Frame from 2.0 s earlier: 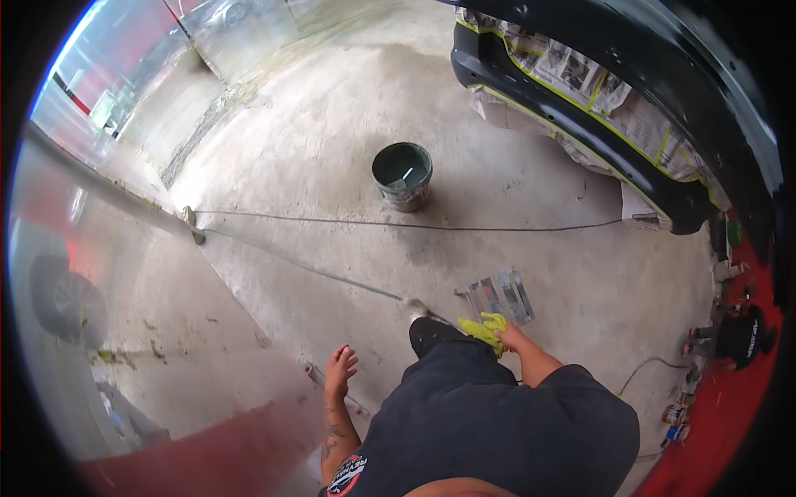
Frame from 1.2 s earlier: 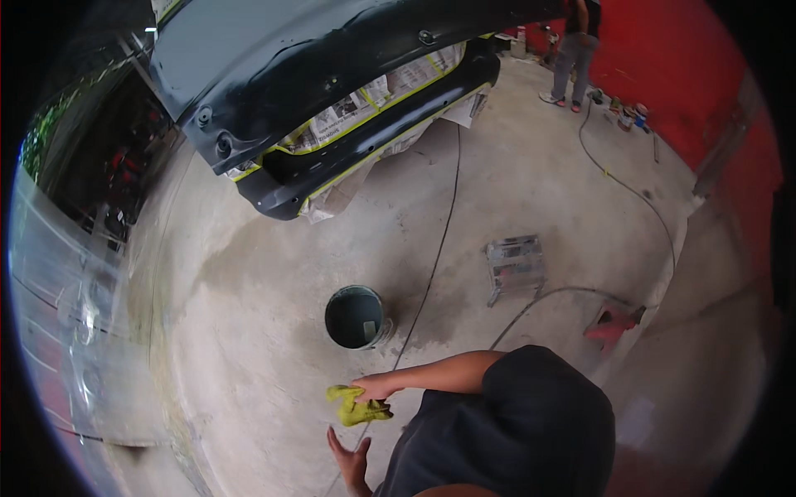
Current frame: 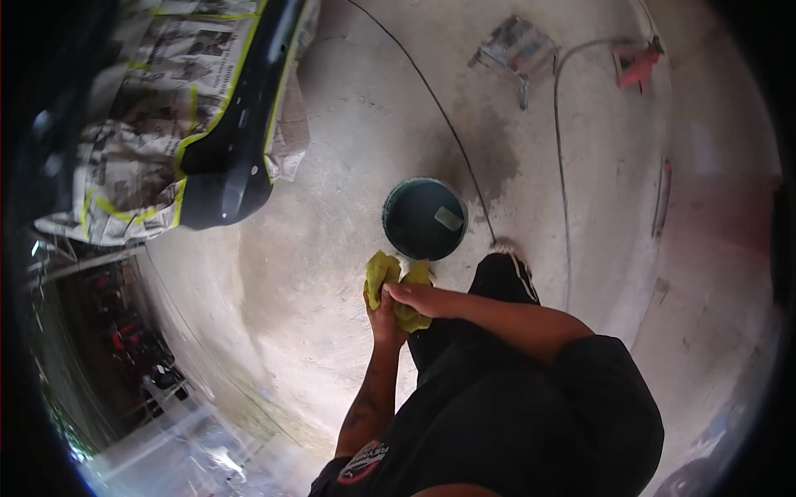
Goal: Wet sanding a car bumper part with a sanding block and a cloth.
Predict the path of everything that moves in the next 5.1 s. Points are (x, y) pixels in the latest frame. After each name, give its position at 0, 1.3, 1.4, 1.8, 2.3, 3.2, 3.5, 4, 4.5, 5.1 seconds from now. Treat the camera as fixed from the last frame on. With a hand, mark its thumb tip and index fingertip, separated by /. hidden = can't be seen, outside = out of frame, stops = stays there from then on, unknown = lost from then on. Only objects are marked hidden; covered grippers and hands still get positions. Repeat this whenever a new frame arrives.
yellow cloth: (393, 288) (436, 227) (427, 228) (410, 241) (410, 241) (395, 236) (401, 239) (402, 236) (415, 246) (422, 241)
gray sandpaper sheet with yellow backing: hidden hidden hidden hidden (438, 208) (408, 211) (418, 210) (427, 202) hidden hidden
left hand: (384, 284)/(384, 273) (430, 230)/(432, 218) (421, 231)/(423, 218) (421, 226)/(413, 231) (423, 228)/(417, 216) (396, 213)/(399, 215) (409, 217)/(404, 217) (411, 220)/(411, 213) (418, 237)/(421, 229) (421, 231)/(425, 227)
right hand: (390, 282)/(380, 291) (434, 218)/(433, 212) (431, 221)/(430, 216) (435, 204)/(430, 197) (440, 207)/(437, 184) (431, 204)/(440, 180) (423, 207)/(424, 201) (428, 200)/(424, 195) (436, 188)/(434, 181) (437, 204)/(435, 198)

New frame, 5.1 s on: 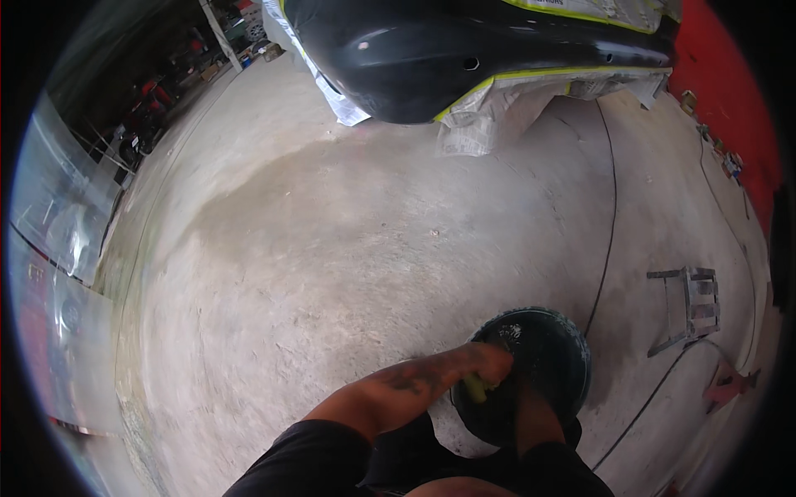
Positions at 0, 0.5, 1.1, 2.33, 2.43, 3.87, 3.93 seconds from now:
yellow cloth: (475, 388) (471, 384) (490, 366) (493, 342) (494, 343) (505, 366) (506, 366)
gray sandpaper sheet with yellow backing: hidden hidden (544, 343) (528, 299) (532, 303) (542, 327) (545, 328)
pale green sanding block: (527, 400) (527, 400) (527, 400) (531, 372) (565, 358) (550, 358) (549, 359)
left hand: (491, 379)/(495, 377) (491, 373)/(496, 380) (532, 348)/(522, 343) (516, 308)/(518, 309) (518, 314)/(520, 315) (546, 329)/(554, 302) (546, 329)/(554, 304)
right hand: (499, 358)/(501, 350) (516, 355)/(512, 341) (556, 355)/(560, 336) (525, 378)/(534, 362) (558, 362)/(564, 353) (547, 344)/(549, 334) (549, 345)/(549, 336)

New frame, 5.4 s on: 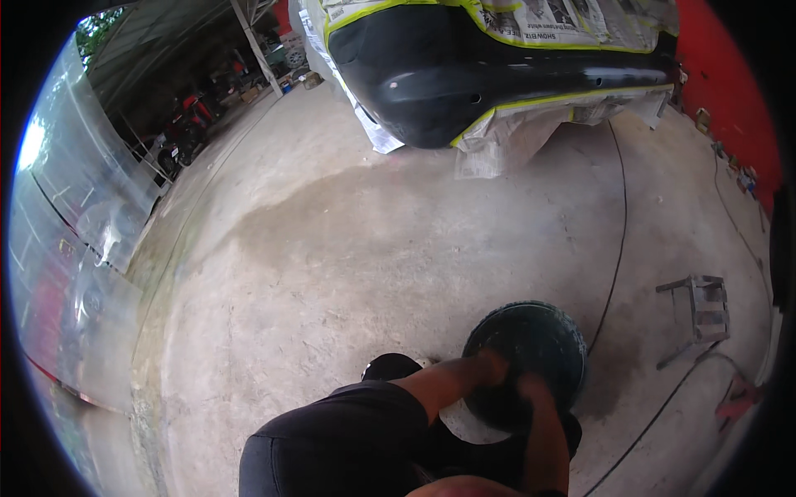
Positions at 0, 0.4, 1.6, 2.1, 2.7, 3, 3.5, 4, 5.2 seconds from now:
yellow cloth: hidden (517, 348) (557, 376) (581, 319) (231, 374) (188, 396) (225, 294) (491, 64) (320, 130)
gray sandpaper sheet with yellow backing: hidden hidden hidden (648, 352) (658, 386) (660, 399) (612, 397) (590, 433) (499, 73)
pale green sanding block: hidden hidden hidden (646, 371) (652, 404) (658, 417) (610, 413) (585, 446) hidden
left hand: (491, 379)/(497, 366) (533, 334)/(528, 325) (583, 361)/(570, 351) (608, 295)/(587, 284) (245, 354)/(241, 353) (203, 377)/(202, 375) (244, 284)/(242, 284) (536, 54)/(532, 59) (364, 142)/(379, 129)
right hand: (518, 375)/(518, 374) (523, 338)/(513, 335) (571, 363)/(566, 364) (653, 326)/(643, 319) (669, 360)/(659, 356) (656, 373)/(663, 360) (611, 366)/(615, 360) (587, 409)/(590, 413) (495, 82)/(502, 71)

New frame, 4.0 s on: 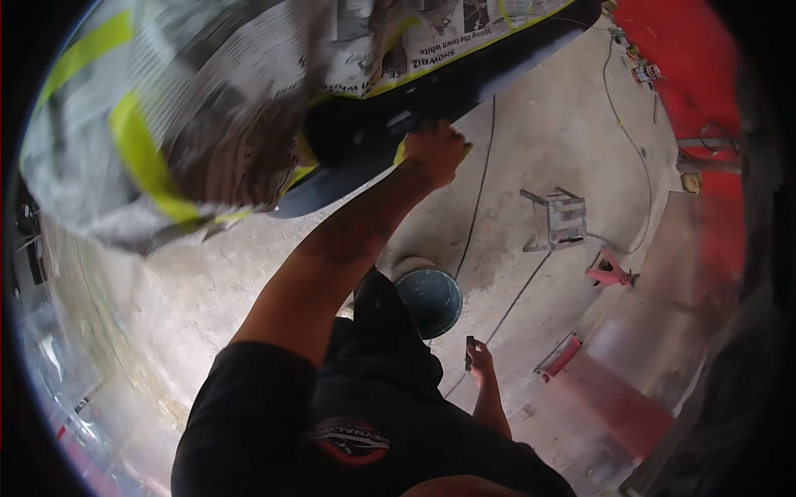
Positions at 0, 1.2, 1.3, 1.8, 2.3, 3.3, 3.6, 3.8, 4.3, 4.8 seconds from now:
yellow cloth: (403, 153) (274, 266) (242, 303) (260, 373) (263, 366) (274, 369) (271, 369) (268, 368) (270, 364) (272, 362)
gray sandpaper sheet with yellow backing: (470, 352) (404, 124) hidden hidden hidden hidden hidden hidden hidden hidden
left hand: (452, 149)/(446, 144) (312, 263)/(315, 242) (267, 301)/(266, 282) (258, 364)/(244, 357) (263, 355)/(253, 354) (274, 356)/(269, 361) (270, 356)/(264, 359) (268, 354)/(262, 357) (272, 353)/(266, 354) (273, 351)/(268, 353)
right hand: (467, 343)/(470, 339) (401, 141)/(409, 123) (389, 144)/(397, 129) (393, 132)/(402, 121) (404, 124)/(412, 113) (421, 111)/(427, 99) (401, 127)/(411, 116) (419, 111)/(429, 104) (425, 111)/(433, 98) (405, 121)/(416, 110)

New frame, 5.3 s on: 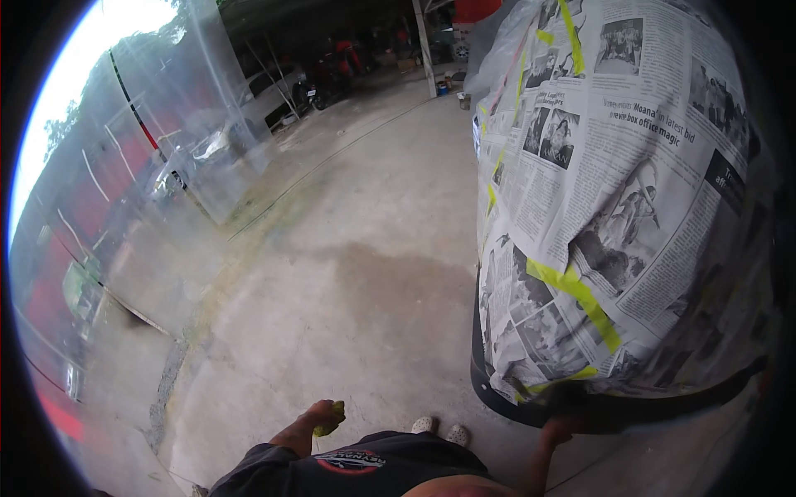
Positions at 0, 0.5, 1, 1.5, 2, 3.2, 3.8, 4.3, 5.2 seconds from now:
yellow cloth: (330, 419) (336, 425) (335, 423) (322, 422) (322, 406) (312, 409) stops
left hand: (345, 415)/(336, 410) (350, 421)/(340, 415) (348, 422)/(339, 417) (338, 422)/(332, 417) (334, 409)/(337, 400) (325, 414)/(328, 402) stops
right hand: (568, 411)/(581, 409) (573, 413)/(585, 409) (577, 409)/(586, 408) (583, 408)/(590, 408) (592, 415)/(598, 415) (587, 410)/(595, 408) (567, 409)/(572, 408) (584, 409)/(590, 406) (572, 410)/(577, 410)

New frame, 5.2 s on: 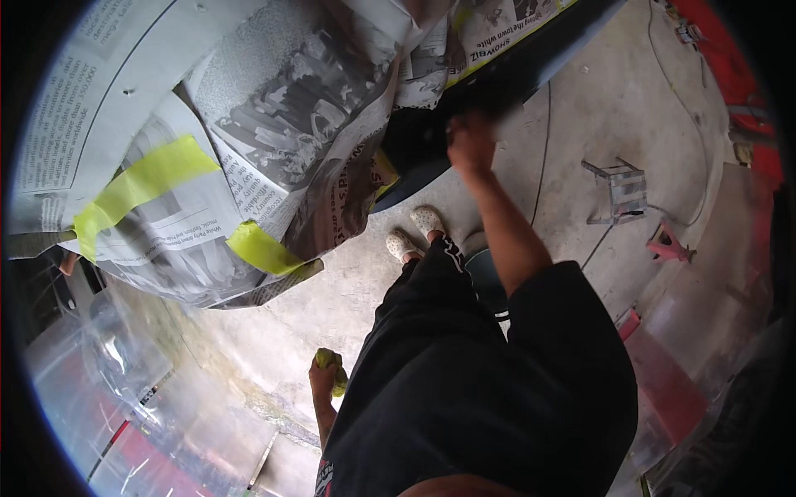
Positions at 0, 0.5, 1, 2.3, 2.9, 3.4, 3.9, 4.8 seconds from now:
right hand: (457, 119)/(462, 114) (468, 108)/(468, 99) (469, 110)/(472, 102) (465, 132)/(469, 125) (485, 102)/(491, 93) (460, 119)/(464, 111) (465, 117)/(468, 104) (466, 121)/(463, 109)

